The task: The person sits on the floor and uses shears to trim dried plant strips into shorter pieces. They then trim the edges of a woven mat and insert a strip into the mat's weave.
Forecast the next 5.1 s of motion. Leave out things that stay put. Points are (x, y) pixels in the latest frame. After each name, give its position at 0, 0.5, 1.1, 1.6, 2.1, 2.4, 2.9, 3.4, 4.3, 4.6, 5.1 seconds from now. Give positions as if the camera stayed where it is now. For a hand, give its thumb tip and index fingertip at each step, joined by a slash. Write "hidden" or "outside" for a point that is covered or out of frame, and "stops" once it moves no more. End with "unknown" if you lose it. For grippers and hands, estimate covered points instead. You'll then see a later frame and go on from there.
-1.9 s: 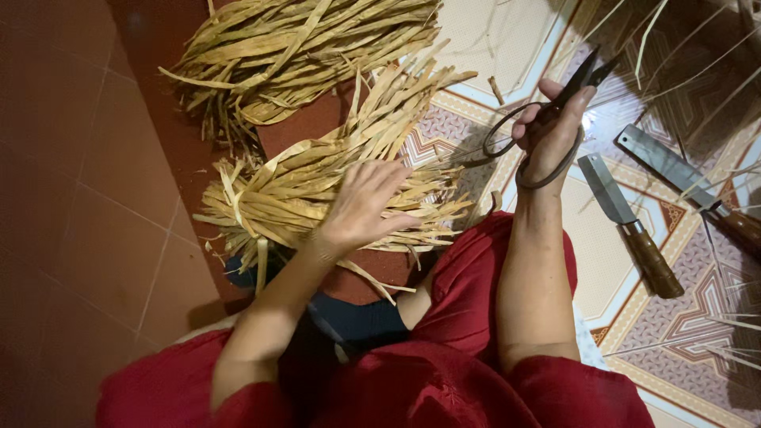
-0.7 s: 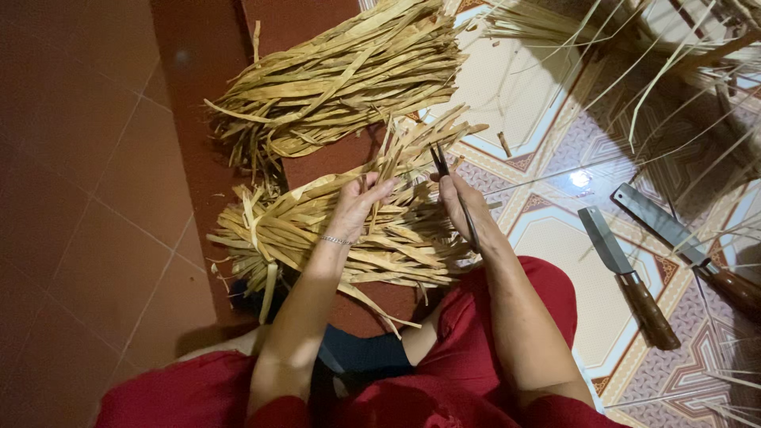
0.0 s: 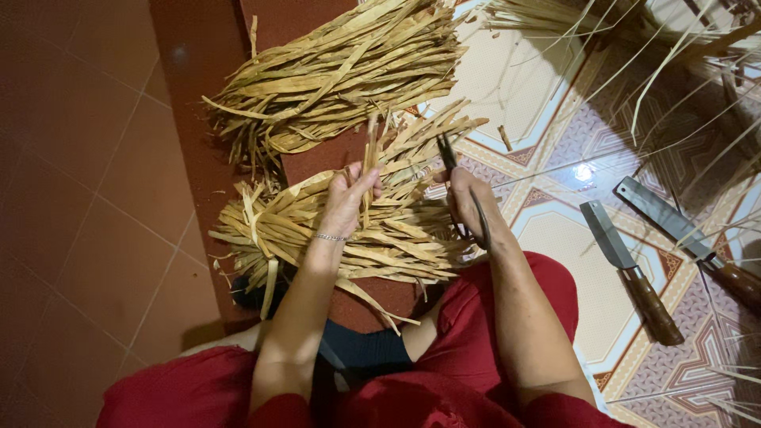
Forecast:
black metal shears: (455, 184) (500, 164) (570, 168) (554, 162) (474, 175) (461, 183) (452, 177) (452, 177) (483, 177) (536, 166) (532, 168)
tied bundle of dried plant strips: (339, 224) (338, 221) (343, 218) (339, 212) (336, 209) (336, 207) (337, 207) (337, 205) (341, 206) stops
left hand: (377, 170)/(381, 167) (374, 175)/(370, 159) (412, 269)/(415, 225) (380, 194)/(378, 185) (367, 162)/(363, 152) (369, 170)/(369, 159) (369, 174)/(372, 165) (374, 179)/(373, 166) (373, 172)/(371, 163) (389, 187)/(368, 145) (393, 248)/(391, 233)
right hand: (458, 171)/(440, 182) (518, 144)/(482, 153) (614, 157)/(562, 149) (589, 150)/(539, 143) (470, 166)/(456, 168) (452, 178)/(450, 167) (438, 175)/(438, 169) (444, 173)/(443, 162) (486, 154)/(472, 172) (575, 149)/(526, 148) (567, 150)/(521, 148)

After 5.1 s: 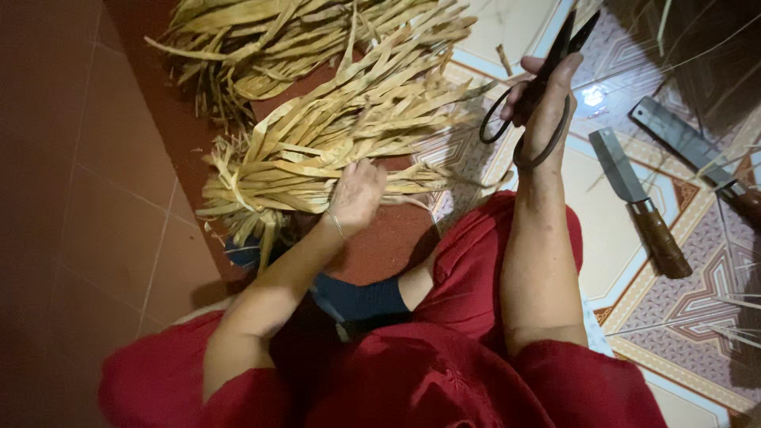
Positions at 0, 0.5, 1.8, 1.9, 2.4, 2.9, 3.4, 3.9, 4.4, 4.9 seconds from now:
black metal shears: (536, 88) (494, 93) (408, 143) (407, 140) (418, 133) (395, 165) (398, 160) (414, 146) (411, 135) (433, 122)
tied bundle of dried plant strips: (327, 149) (314, 119) (312, 127) (316, 128) (312, 125) stops
left hand: (385, 192)/(383, 176) (348, 126)/(350, 115) (368, 140)/(361, 126) (371, 144)/(364, 127) (357, 131)/(359, 131) (349, 127)/(354, 120) (356, 139)/(359, 129) (362, 134)/(364, 124) (375, 136)/(366, 136) (368, 132)/(367, 125)
right hand: (580, 61)/(524, 64) (505, 94)/(474, 79) (395, 146)/(403, 124) (396, 147)/(404, 129) (412, 139)/(411, 129) (402, 142)/(373, 175) (408, 135)/(380, 176) (424, 127)/(393, 145) (396, 149)/(410, 123) (436, 114)/(435, 138)

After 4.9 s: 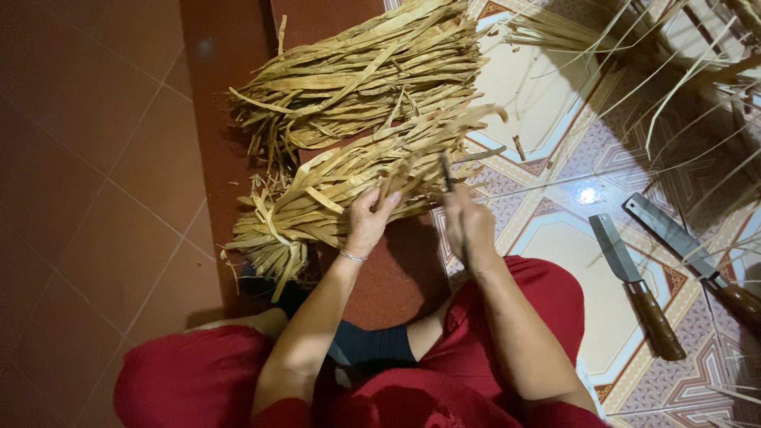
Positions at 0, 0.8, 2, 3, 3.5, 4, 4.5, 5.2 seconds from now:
black metal shears: (453, 196) (473, 194) (551, 184) (568, 189) (511, 188) (463, 208) (512, 188) (547, 186)
tied bundle of dried plant strips: (350, 178) (349, 183) (353, 189) (357, 190) (355, 192) (355, 188) (356, 191) (353, 220)
left hand: (397, 196)/(396, 190) (376, 186)/(380, 182) (372, 186)/(373, 180) (439, 229)/(438, 226) (421, 204)/(424, 205) (429, 199)/(430, 196) (437, 221)/(433, 186) (359, 206)/(367, 187)
right hand: (457, 190)/(453, 209) (466, 194)/(468, 178) (595, 174)/(539, 177) (611, 181)/(553, 179) (525, 176)/(491, 179) (451, 208)/(457, 192) (524, 179)/(497, 188) (583, 177)/(532, 176)

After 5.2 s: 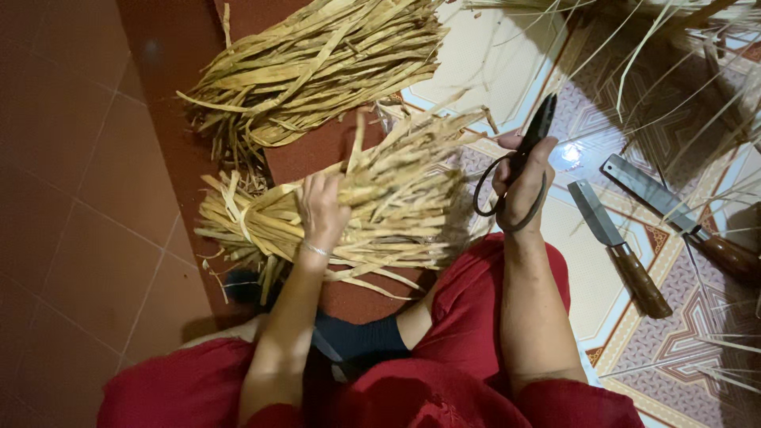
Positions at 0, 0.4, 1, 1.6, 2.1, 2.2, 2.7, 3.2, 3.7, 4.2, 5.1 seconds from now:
black metal shears: (521, 155) (564, 161) (561, 162) (465, 172) (436, 179) (435, 181) (505, 153) (473, 161) (455, 168) (551, 161) (476, 169)
tied bundle of dried plant strips: (331, 212) (330, 228) (330, 225) (331, 225) (329, 225) (329, 226) (331, 224) (330, 223) stops
left hand: (335, 196)/(341, 176) (371, 245)/(362, 194) (439, 186)/(430, 186) (415, 148)/(417, 145) (408, 159)/(394, 144) (406, 159)/(393, 146) (423, 166)/(410, 153) (412, 146)/(420, 135) (411, 153)/(417, 148) (427, 180)/(406, 132) (383, 171)/(374, 170)
right hand: (555, 141)/(505, 145) (616, 149)/(560, 144) (607, 151)/(552, 145) (466, 155)/(452, 173) (422, 181)/(433, 178) (422, 180)/(434, 182) (514, 140)/(488, 150) (472, 154)/(462, 167) (453, 164)/(439, 169) (596, 149)/(539, 144) (478, 170)/(460, 155)

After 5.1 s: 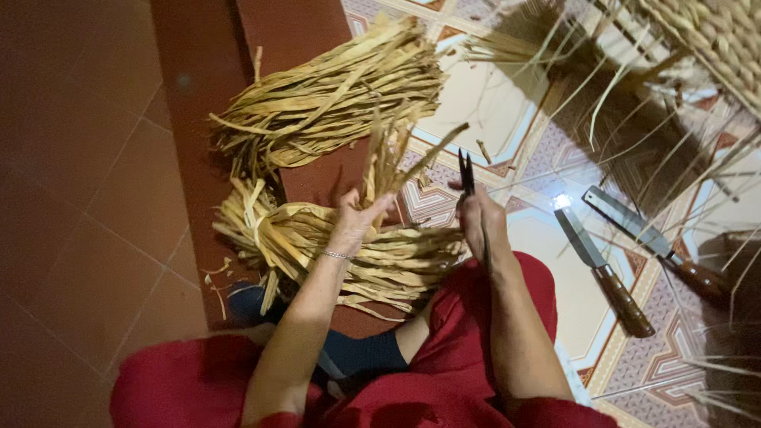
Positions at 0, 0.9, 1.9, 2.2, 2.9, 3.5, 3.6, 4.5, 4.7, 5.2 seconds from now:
black metal shears: (471, 196) (476, 243) (486, 249) (495, 248) (496, 267) (467, 263) (461, 258) (470, 254) (443, 254) (447, 253)
tied bundle of dried plant strips: (333, 238) (331, 261) (340, 261) (339, 258) (342, 261) (336, 261) stops
left hand: (387, 196)/(379, 196) (407, 236)/(404, 227) (421, 256)/(422, 245) (422, 259)/(424, 249) (425, 264)/(424, 257) (408, 236)/(412, 233) (398, 234)/(409, 230) (394, 232)/(404, 223) (403, 235)/(406, 224) (401, 232)/(403, 228)
right hand: (473, 196)/(457, 184) (473, 241)/(464, 234) (485, 250)/(473, 230) (495, 247)/(478, 243) (490, 269)/(484, 247) (469, 260)/(451, 269) (456, 249)/(456, 264) (448, 253)/(449, 249) (437, 257)/(437, 236) (438, 257)/(439, 231)

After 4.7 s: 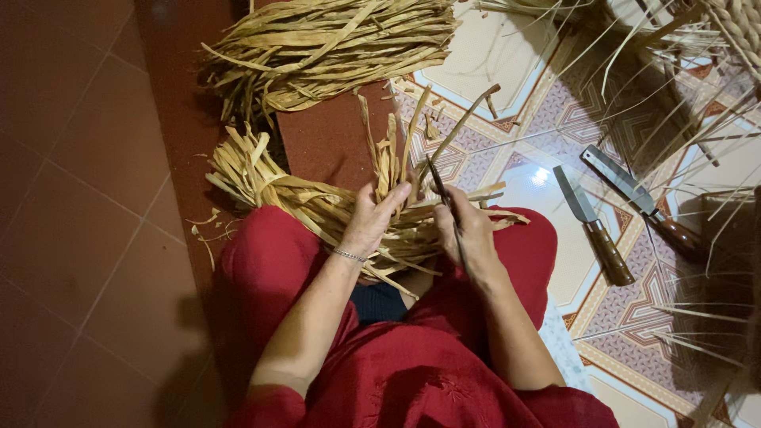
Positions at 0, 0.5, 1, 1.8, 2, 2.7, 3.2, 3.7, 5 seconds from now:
black metal shears: (447, 204) (455, 201) (443, 202) (486, 192) (501, 195) (502, 178) (502, 174) (478, 183) (490, 175)
tied bundle of dried plant strips: (339, 214) (336, 213) (337, 209) (347, 210) (346, 215) (341, 199) (320, 173) (348, 140) hidden
left hand: (407, 187)/(409, 177) (406, 183)/(407, 180) (400, 173)/(404, 171) (441, 207)/(415, 152) (377, 156)/(338, 113) (269, 164)/(284, 165) (277, 157)/(240, 159) (347, 175)/(310, 144) unknown
right hand: (442, 208)/(442, 188) (446, 205)/(449, 180) (423, 220)/(439, 179) (501, 183)/(464, 193) (534, 171)/(489, 176) (535, 157)/(494, 161) (539, 154)/(508, 144) (485, 163)/(457, 152) (476, 162)/(491, 155)

